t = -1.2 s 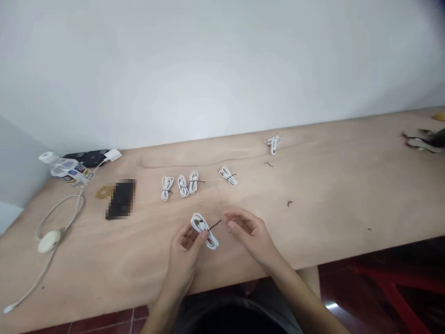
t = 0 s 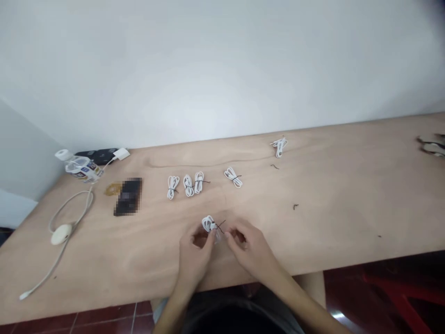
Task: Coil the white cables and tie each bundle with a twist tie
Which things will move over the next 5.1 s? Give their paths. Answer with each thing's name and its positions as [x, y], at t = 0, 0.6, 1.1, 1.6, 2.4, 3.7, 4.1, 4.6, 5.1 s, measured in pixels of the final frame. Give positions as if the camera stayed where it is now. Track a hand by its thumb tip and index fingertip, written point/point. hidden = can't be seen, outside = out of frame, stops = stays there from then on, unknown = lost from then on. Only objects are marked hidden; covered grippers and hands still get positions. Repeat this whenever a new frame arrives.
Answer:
white cable: [211, 227] [222, 244] [228, 260] [219, 239] [217, 232] [214, 217] [230, 225] [224, 228] [224, 227]
black twist tie: [218, 226] [224, 244] [231, 262] [251, 214] [263, 209] stops
left hand: [217, 230]/[215, 226] [225, 244]/[218, 222] [230, 266]/[215, 253] [218, 238]/[215, 231] [215, 227]/[216, 223] [163, 249]/[157, 253] [196, 262]/[204, 259] [218, 252]/[218, 255] [222, 245]/[217, 251]
right hand: [226, 233]/[227, 239] [225, 228]/[224, 233] [236, 233]/[234, 238] [248, 203]/[247, 206] [221, 225]/[214, 219] [260, 232]/[254, 232] [237, 247]/[233, 247] [225, 249]/[222, 249] [225, 247]/[224, 245]

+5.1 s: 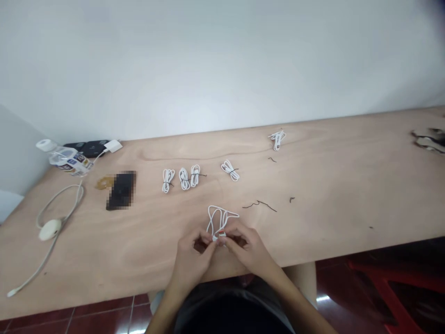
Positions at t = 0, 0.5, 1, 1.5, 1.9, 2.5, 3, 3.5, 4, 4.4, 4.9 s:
white cable: [220, 221] [219, 221] [220, 222] [220, 224] [218, 245] [222, 235] [204, 223] [203, 217] [220, 219] [219, 219] [232, 211]
left hand: [218, 239]/[213, 244] [219, 235]/[212, 241] [219, 238]/[213, 245] [214, 243]/[213, 251] [194, 236]/[197, 228] [195, 245]/[196, 249] [175, 229]/[177, 233] [166, 222]/[170, 228] [202, 220]/[205, 221] [208, 215]/[212, 209] [221, 224]/[217, 210]
right hand: [221, 240]/[219, 239] [222, 239]/[217, 238] [222, 240]/[216, 242] [223, 250]/[214, 248] [252, 230]/[246, 227] [247, 222]/[239, 215] [220, 239]/[217, 231] [219, 238]/[216, 227] [206, 231]/[216, 219] [218, 212]/[213, 217] [222, 204]/[217, 214]

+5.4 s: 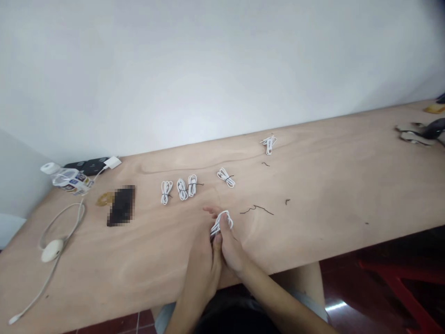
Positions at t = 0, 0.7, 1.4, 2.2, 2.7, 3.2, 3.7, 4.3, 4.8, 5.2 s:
white cable: [221, 224] [225, 247] [208, 232] [222, 228] [215, 225] [220, 226] [222, 227] [219, 233] [226, 239] [230, 233]
black twist tie: [257, 207] [257, 207] [252, 209] [213, 226] [207, 234] [205, 236] [214, 231] [215, 233] [216, 241] [221, 237]
left hand: [218, 235]/[219, 218] [221, 252]/[232, 252] [203, 241]/[207, 253] [218, 237]/[225, 242] [215, 234]/[224, 234] [213, 239]/[224, 233] [211, 244]/[202, 221] [210, 248]/[215, 237] [213, 239]/[212, 236] [216, 245]/[221, 244]
right hand: [223, 213]/[206, 211] [218, 243]/[219, 249] [257, 204]/[248, 199] [221, 226]/[220, 235] [215, 237]/[210, 237] [213, 235]/[207, 235] [218, 227]/[215, 234] [216, 229]/[214, 241] [217, 243]/[217, 246] [223, 233]/[224, 238]

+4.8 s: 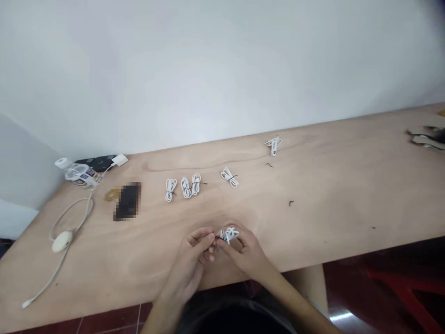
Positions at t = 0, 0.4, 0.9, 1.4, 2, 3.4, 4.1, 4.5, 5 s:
white cable: [229, 236] [233, 230] [235, 232] [235, 238] [234, 238] [205, 172] [207, 185] [209, 180] [209, 180]
black twist tie: [219, 238] [223, 234] [224, 236] [224, 242] [225, 242] hidden hidden [214, 183] [214, 183]
white cable: [229, 176] [229, 176] [229, 176] [229, 176] [229, 176] hidden hidden [231, 180] [217, 219]
left hand: [216, 235]/[215, 233] [218, 241]/[224, 241] [222, 238]/[225, 245] [219, 240]/[219, 255] [221, 244]/[225, 243] [225, 250]/[228, 254] [227, 283]/[229, 273] [212, 252]/[211, 256] [212, 234]/[209, 222]
right hand: [220, 239]/[220, 242] [226, 230]/[227, 236] [226, 234]/[225, 235] [224, 239]/[225, 243] [225, 242]/[225, 245] [215, 176]/[211, 177] [201, 179]/[203, 172] [221, 172]/[226, 171] [210, 215]/[210, 211]

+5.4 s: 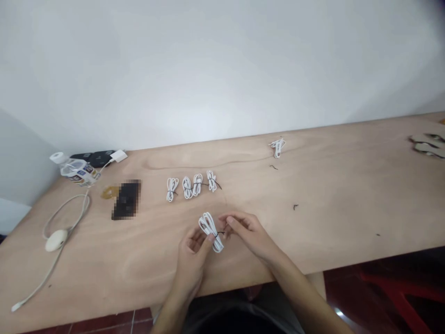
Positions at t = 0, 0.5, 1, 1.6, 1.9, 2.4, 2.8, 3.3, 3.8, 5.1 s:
white cable: [211, 232] [209, 231] [214, 248] [209, 237] [211, 233] [215, 245] [213, 238] [211, 233] [217, 246] [212, 227]
black twist tie: [219, 234] [218, 231] [222, 252] [219, 240] [221, 234] [223, 253] [223, 243] [220, 237] [224, 251] [219, 232]
left hand: [215, 234]/[212, 222] [213, 235]/[210, 224] [219, 251]/[216, 242] [214, 240]/[208, 229] [215, 236]/[209, 228] [218, 246]/[216, 236] [217, 239]/[214, 230] [215, 235]/[211, 224] [218, 247]/[219, 231] [215, 231]/[203, 220]
right hand: [225, 220]/[218, 221] [223, 234]/[222, 233] [227, 251]/[226, 255] [225, 241]/[225, 241] [227, 235]/[227, 237] [227, 254]/[226, 258] [229, 244]/[228, 245] [232, 241]/[223, 239] [229, 248]/[228, 254] [220, 242]/[223, 236]

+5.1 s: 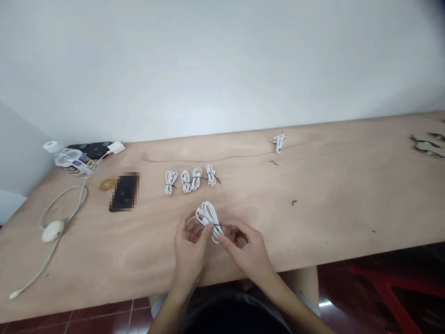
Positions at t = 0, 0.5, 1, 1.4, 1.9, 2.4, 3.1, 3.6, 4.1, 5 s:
white cable: [210, 221] [213, 217] [222, 212] [218, 214] [217, 220] [218, 225] [226, 220] [225, 220] [219, 216] [217, 215]
black twist tie: [217, 225] [215, 223] [196, 222] [203, 220] [213, 218] [223, 216] stops
left hand: [213, 224]/[201, 213] [211, 232]/[213, 230] [192, 227]/[199, 219] [213, 222]/[217, 221] [220, 227]/[222, 226] [220, 232]/[221, 225] [162, 227]/[161, 219] [104, 229]/[107, 222] [111, 226]/[114, 227] [218, 238]/[217, 237]
right hand: [218, 236]/[221, 229] [219, 228]/[215, 232] [229, 222]/[225, 231] [225, 224]/[220, 233] [224, 238]/[225, 237] [230, 234]/[222, 220] [301, 199]/[293, 193] [335, 192]/[332, 187] [318, 201]/[315, 198] [228, 235]/[226, 232]

